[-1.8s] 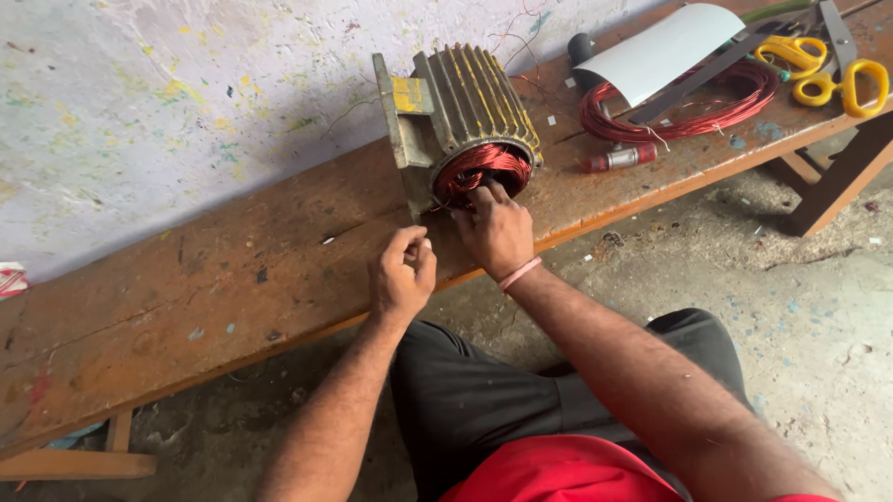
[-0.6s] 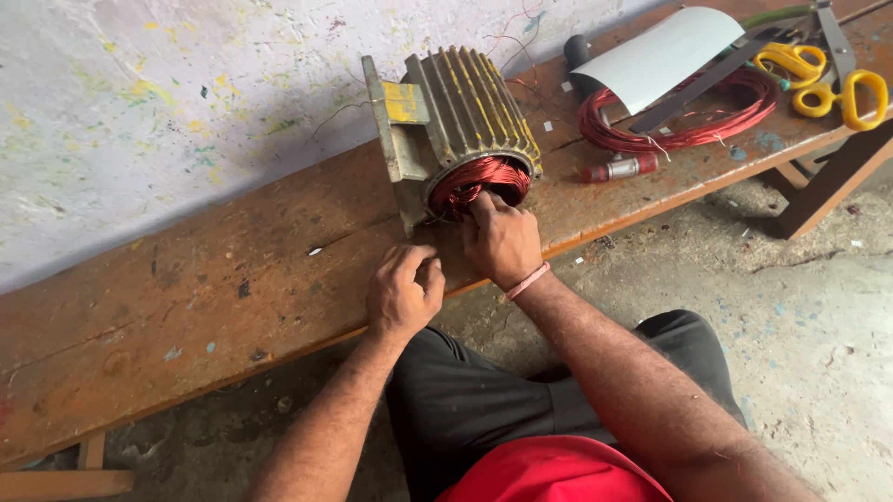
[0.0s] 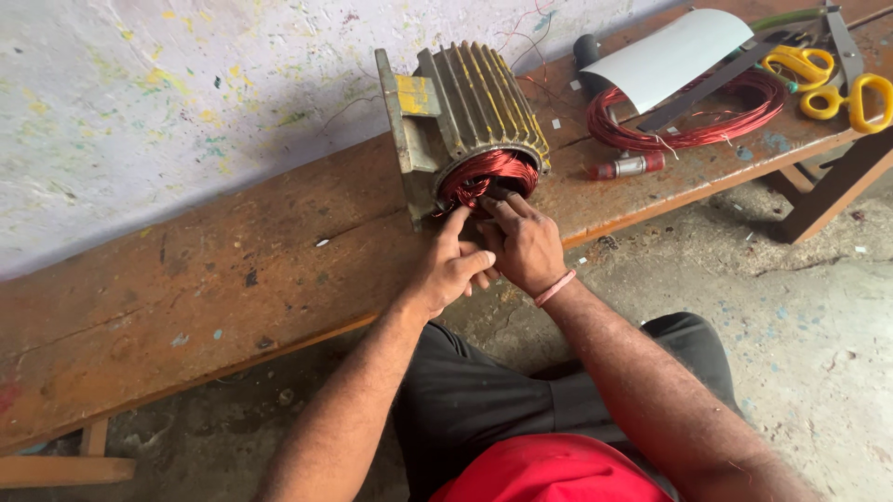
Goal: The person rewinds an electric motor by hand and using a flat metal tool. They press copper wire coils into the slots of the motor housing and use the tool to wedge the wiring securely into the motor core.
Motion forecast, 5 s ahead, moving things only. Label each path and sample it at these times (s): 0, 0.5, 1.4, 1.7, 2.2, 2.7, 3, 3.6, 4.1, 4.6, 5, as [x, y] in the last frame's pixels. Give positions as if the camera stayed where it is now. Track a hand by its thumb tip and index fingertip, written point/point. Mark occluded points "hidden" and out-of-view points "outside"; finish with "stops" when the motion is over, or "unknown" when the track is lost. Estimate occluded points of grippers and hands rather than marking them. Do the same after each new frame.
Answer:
left hand: [488, 257]/[472, 206] [492, 247]/[489, 204] [471, 260]/[484, 228] [456, 243]/[468, 225] [456, 244]/[466, 228] [456, 246]/[466, 231] [456, 246]/[467, 233] [454, 246]/[465, 232] [455, 248]/[465, 232] [448, 248]/[459, 234] [455, 254]/[467, 239]
right hand: [485, 227]/[484, 199] [489, 240]/[489, 202] [482, 236]/[489, 205] [477, 210]/[490, 208] [482, 208]/[493, 209] [480, 213]/[487, 212] [479, 230]/[481, 207] [484, 241]/[486, 196] stops

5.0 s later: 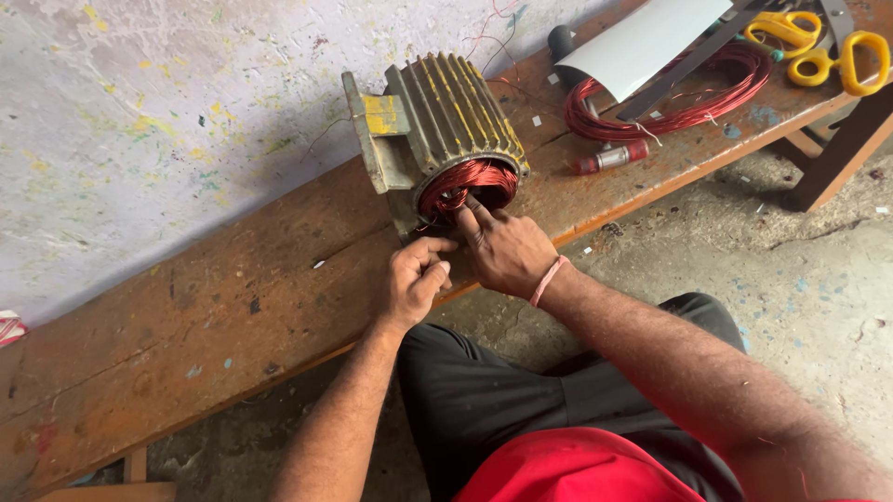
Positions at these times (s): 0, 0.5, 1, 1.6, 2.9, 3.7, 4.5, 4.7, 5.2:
left hand: [443, 264]/[453, 248] [440, 267]/[451, 252] [439, 271]/[450, 257] [431, 266]/[434, 245] [468, 220]/[416, 172] [448, 186]/[432, 134] [432, 265]/[424, 266] [434, 267]/[424, 265] [435, 274]/[426, 270]
right hand: [467, 251]/[467, 209] [473, 235]/[472, 209] [480, 234]/[469, 209] [473, 234]/[463, 215] [477, 223]/[480, 209] [478, 244]/[457, 215] [469, 238]/[476, 199] [470, 248]/[476, 198] [479, 247]/[474, 198]

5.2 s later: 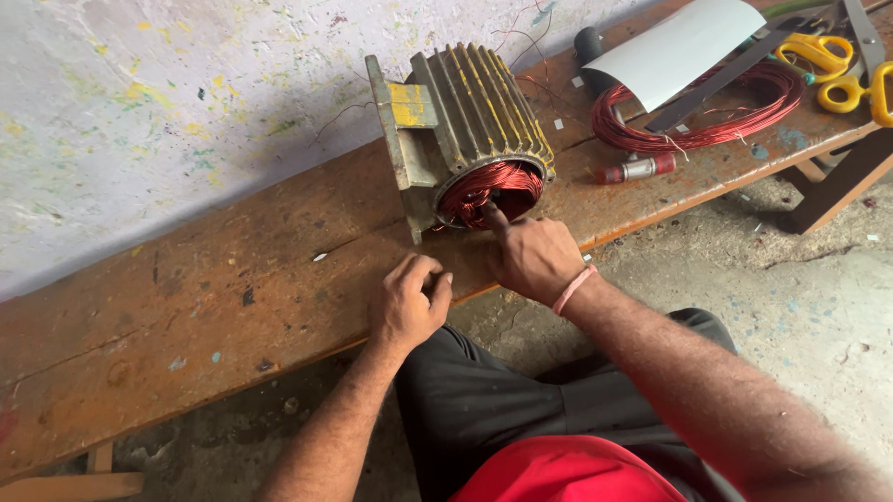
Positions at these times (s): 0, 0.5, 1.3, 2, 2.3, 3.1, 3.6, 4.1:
finned electric motor housing with copper windings: [469, 130] [469, 130] [443, 143] [398, 142] [390, 141] [414, 142] [446, 118] [396, 152]
left hand: [447, 276]/[438, 271] [435, 259]/[428, 253] [378, 137]/[364, 95] [420, 196]/[324, 193] [429, 176]/[334, 181] [334, 111]/[327, 96] [362, 82]/[344, 86] [366, 261]/[358, 243]
right hand: [496, 250]/[493, 197] [497, 248]/[494, 209] [471, 248]/[504, 202] [450, 88]/[462, 82] [435, 85]/[449, 86] [406, 261]/[449, 185] [395, 424]/[387, 315] [638, 203]/[627, 190]

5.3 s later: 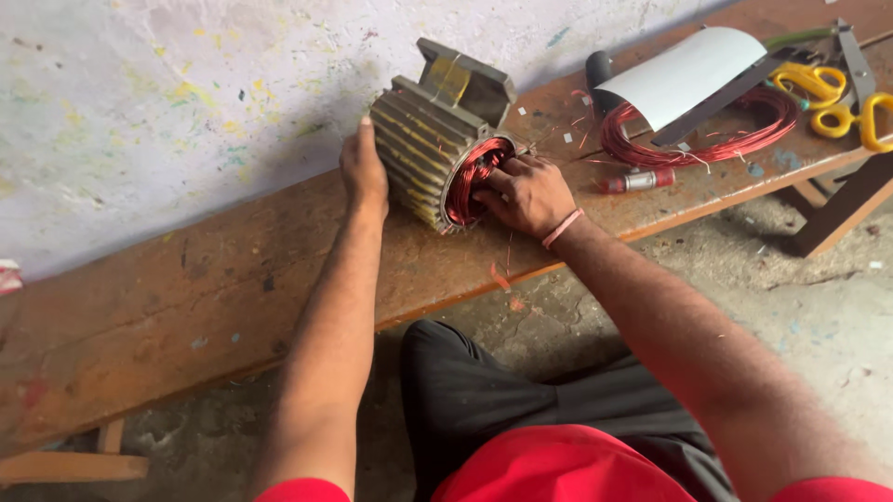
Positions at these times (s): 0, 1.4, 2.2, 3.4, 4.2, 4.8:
finned electric motor housing with copper windings: [441, 144] [429, 157] [430, 153] [435, 151] [436, 152] [429, 154]
left hand: [361, 125]/[384, 133] [381, 121]/[390, 135] [387, 128]/[393, 144] [393, 131]/[395, 146] [389, 130]/[389, 147] [360, 124]/[372, 139]
right hand: [482, 194]/[491, 182] [481, 200]/[485, 196] [481, 218]/[487, 217] [473, 222]/[473, 194] [497, 226]/[488, 192] [707, 87]/[742, 84]

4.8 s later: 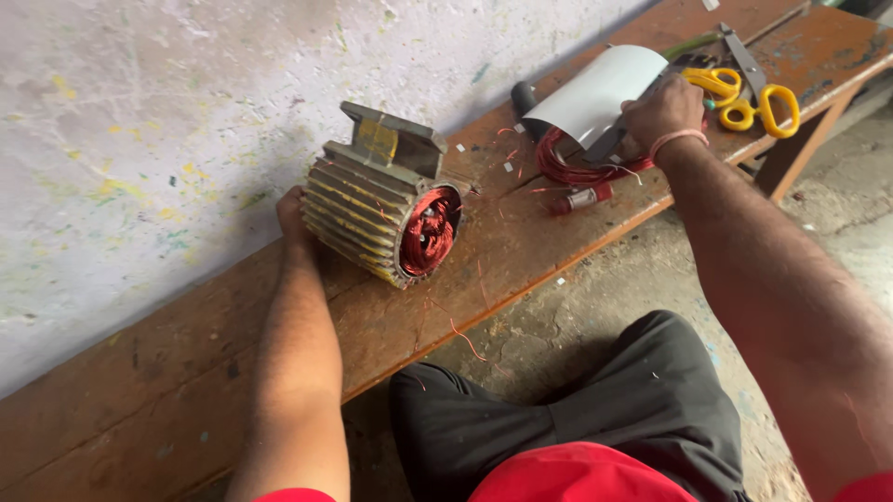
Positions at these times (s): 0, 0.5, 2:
flat dark metal strip tool: [631, 121] [639, 117] [480, 251]
right hand: [625, 105]/[655, 98] [646, 98]/[651, 92] [539, 281]/[489, 237]

